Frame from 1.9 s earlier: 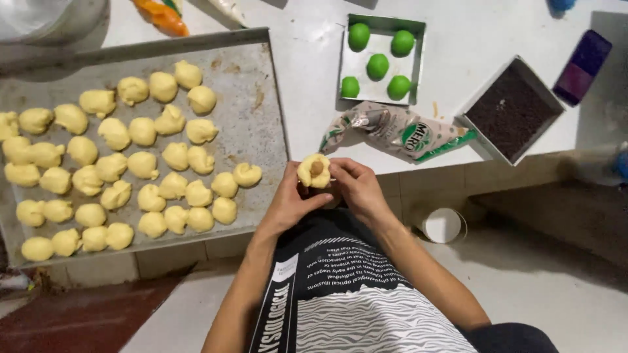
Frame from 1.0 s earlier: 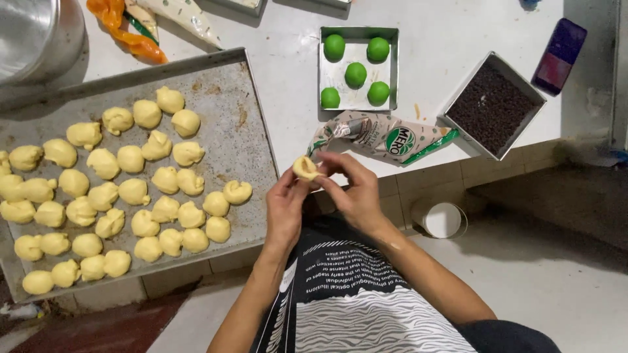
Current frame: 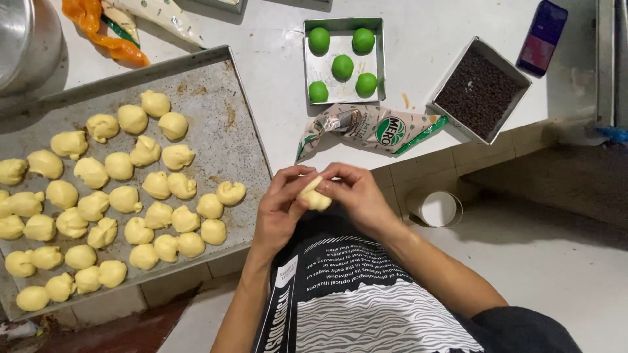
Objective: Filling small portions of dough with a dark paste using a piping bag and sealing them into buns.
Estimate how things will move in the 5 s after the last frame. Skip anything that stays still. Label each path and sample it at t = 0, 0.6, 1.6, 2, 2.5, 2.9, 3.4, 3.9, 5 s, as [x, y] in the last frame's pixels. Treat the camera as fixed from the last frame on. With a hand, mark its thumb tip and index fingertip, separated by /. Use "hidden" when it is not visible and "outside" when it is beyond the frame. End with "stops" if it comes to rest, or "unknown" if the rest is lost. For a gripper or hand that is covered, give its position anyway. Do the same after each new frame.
beige and green MERO piping bag: [369, 128] [369, 128] [369, 128] [369, 128] [369, 128] [369, 128] [369, 128] [369, 128] [360, 145]
yellow dough portion: [315, 194] [318, 187] [396, 124] [335, 43] stops
yellow dough portion: [178, 157] [178, 157] [178, 157] [178, 157] [178, 157] [171, 172] [264, 152] [336, 185] [279, 175]
left hand: [309, 200]/[314, 172] [306, 177]/[320, 168] [391, 126]/[389, 117] [337, 43]/[332, 31] [234, 189]/[220, 178] [188, 227]/[180, 220] [228, 166]/[246, 147] [285, 167]/[315, 180] [290, 181]/[269, 154]
right hand: [320, 184]/[319, 179] [324, 201]/[323, 183] [415, 116]/[409, 115] [418, 101]/[416, 92] [265, 181]/[259, 175] [179, 173]/[185, 168] [273, 158]/[270, 143] [341, 179]/[332, 172] [303, 167]/[305, 155]

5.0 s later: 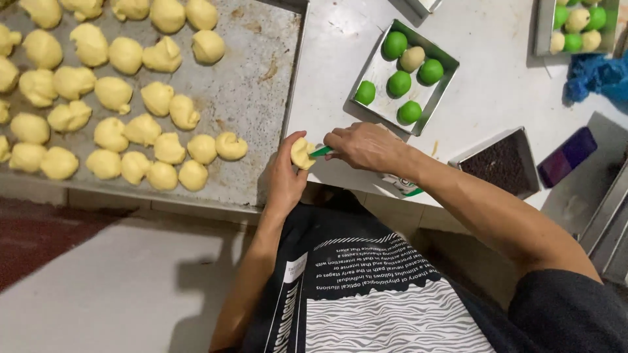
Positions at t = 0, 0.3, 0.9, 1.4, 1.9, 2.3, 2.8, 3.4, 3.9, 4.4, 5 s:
beige and green MERO piping bag: [385, 163] [393, 161] [390, 173] [401, 172] [388, 161] stops
yellow dough portion: [302, 153] [304, 145] [308, 152] [297, 174] [332, 191] [336, 181] [286, 207] [275, 207] [292, 234] [269, 221] [295, 220]
left hand: [305, 162]/[302, 127] [308, 153]/[307, 123] [319, 156]/[308, 129] [313, 169]/[290, 153] [309, 197]/[301, 178] [314, 194]/[326, 176] [284, 208]/[284, 184] [269, 195]/[273, 185] [274, 251]/[306, 212] [281, 237]/[280, 170] [291, 229]/[305, 194]
right hand: [327, 157]/[334, 146] [331, 150]/[340, 147] [337, 157]/[337, 158] [337, 153]/[333, 148] [351, 179]/[340, 171] [336, 196]/[344, 172] [294, 213]/[311, 190] [290, 239]/[313, 209] [292, 223]/[299, 212] [271, 231]/[287, 220] [292, 233]/[298, 211]

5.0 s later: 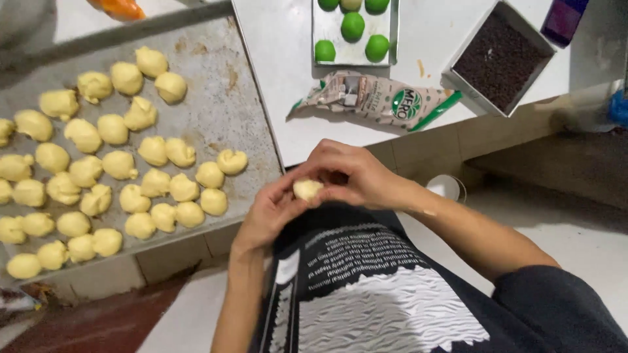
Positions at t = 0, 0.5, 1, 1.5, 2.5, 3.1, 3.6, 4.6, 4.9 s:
beige and green MERO piping bag: [378, 100] [378, 100] [378, 100] [378, 100] [378, 100] [378, 100] [387, 109] [385, 109] [390, 119]
yellow dough portion: [307, 189] [318, 172] [382, 131] [347, 66] [357, 57] stops
yellow dough portion: [171, 87] [171, 87] [171, 87] [171, 87] [223, 165] [334, 136] [291, 170] [296, 172] [305, 152]
left hand: [311, 200]/[311, 166] [320, 179]/[315, 153] [389, 149]/[380, 114] [349, 69]/[341, 55] [186, 165]/[215, 157] [347, 164]/[333, 147] [303, 165]/[274, 159] [312, 164]/[280, 159] [322, 149]/[294, 137]
right hand: [307, 200]/[303, 178] [328, 170]/[324, 156] [400, 124]/[397, 117] [436, 68]/[440, 36] [228, 176]/[224, 155] [335, 176]/[330, 143] [324, 107]/[321, 93] [315, 117]/[306, 106] [326, 142]/[327, 128]

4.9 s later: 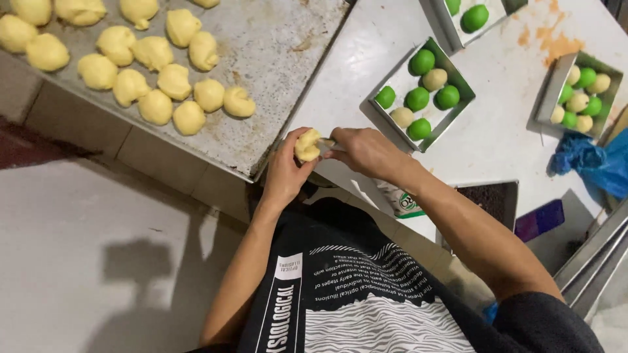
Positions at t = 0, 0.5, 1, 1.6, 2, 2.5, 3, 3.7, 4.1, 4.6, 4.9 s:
beige and green MERO piping bag: [385, 182] [384, 185] [381, 181] [391, 166] stops
yellow dough portion: [307, 145] [304, 141] [296, 134] [297, 134] [307, 120] [294, 143] [321, 158] [350, 157] [380, 175] [424, 177] [435, 199]
left hand: [321, 156]/[309, 126] [319, 155]/[305, 126] [310, 151]/[300, 123] [287, 135]/[289, 122] [286, 138]/[294, 117] [291, 141]/[297, 127] [300, 145]/[325, 149] [331, 125]/[352, 147] [370, 185]/[384, 156] [416, 186]/[416, 164] [419, 208]/[424, 182]
right hand: [328, 154]/[337, 145] [329, 155]/[336, 152] [333, 143]/[337, 127] [310, 139]/[305, 135] [291, 147]/[316, 126] [291, 172]/[338, 141] [324, 156]/[325, 156] [342, 173]/[353, 161] [382, 179]/[381, 169] [436, 197]/[432, 182] [452, 201]/[445, 197]

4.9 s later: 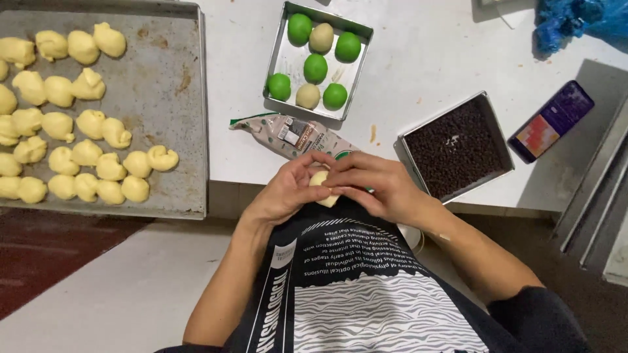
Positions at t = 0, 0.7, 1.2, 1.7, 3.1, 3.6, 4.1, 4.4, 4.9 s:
beige and green MERO piping bag: [311, 140] [311, 140] [311, 140] [311, 140] [331, 150] [342, 137] [318, 168] stops
yellow dough portion: [323, 187] [335, 98] [337, 81] stops
yellow dough portion: [138, 164] [138, 164] [138, 164] [156, 169] [216, 186] [229, 189] [230, 173] [232, 175] [236, 174]
left hand: [332, 194]/[336, 162] [344, 109]/[343, 83] [306, 105]/[297, 77] [141, 206]/[133, 200] [238, 180]/[216, 169] [245, 185]/[224, 171] [246, 174]/[228, 155] [250, 175]/[233, 153] [257, 176]/[237, 152]
right hand: [332, 185]/[325, 183] [374, 153]/[387, 124] [343, 160]/[339, 149] [163, 176]/[167, 159] [273, 149]/[279, 116] [280, 139]/[278, 127] [259, 180]/[262, 164] [259, 174]/[264, 163] [257, 175]/[265, 169]

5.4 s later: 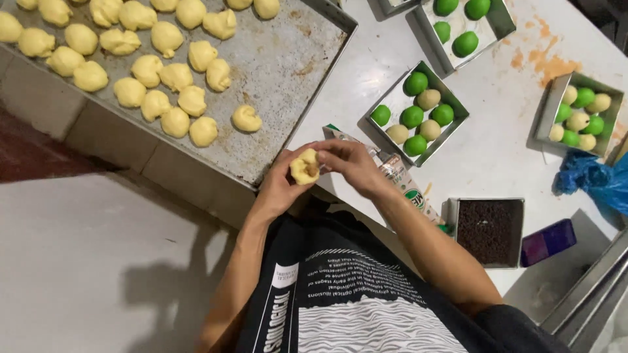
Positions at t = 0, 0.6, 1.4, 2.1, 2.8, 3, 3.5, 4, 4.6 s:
yellow dough portion: [305, 167] [307, 148] [338, 167] [361, 215] [383, 196] [391, 197] [363, 182] [374, 180] [399, 104]
left hand: [316, 181]/[312, 142] [284, 132]/[294, 137] [334, 174]/[332, 158] [361, 230]/[357, 205] [384, 195]/[380, 179] [391, 202]/[396, 182] [357, 190]/[365, 169] [366, 193]/[382, 177] [395, 113]/[410, 88]
right hand: [316, 154]/[311, 146] [330, 161]/[328, 152] [343, 179]/[349, 176] [376, 222]/[373, 212] [388, 210]/[395, 192] [395, 203]/[404, 196] [375, 182]/[378, 179] [387, 186]/[387, 181] [413, 185]/[431, 168]

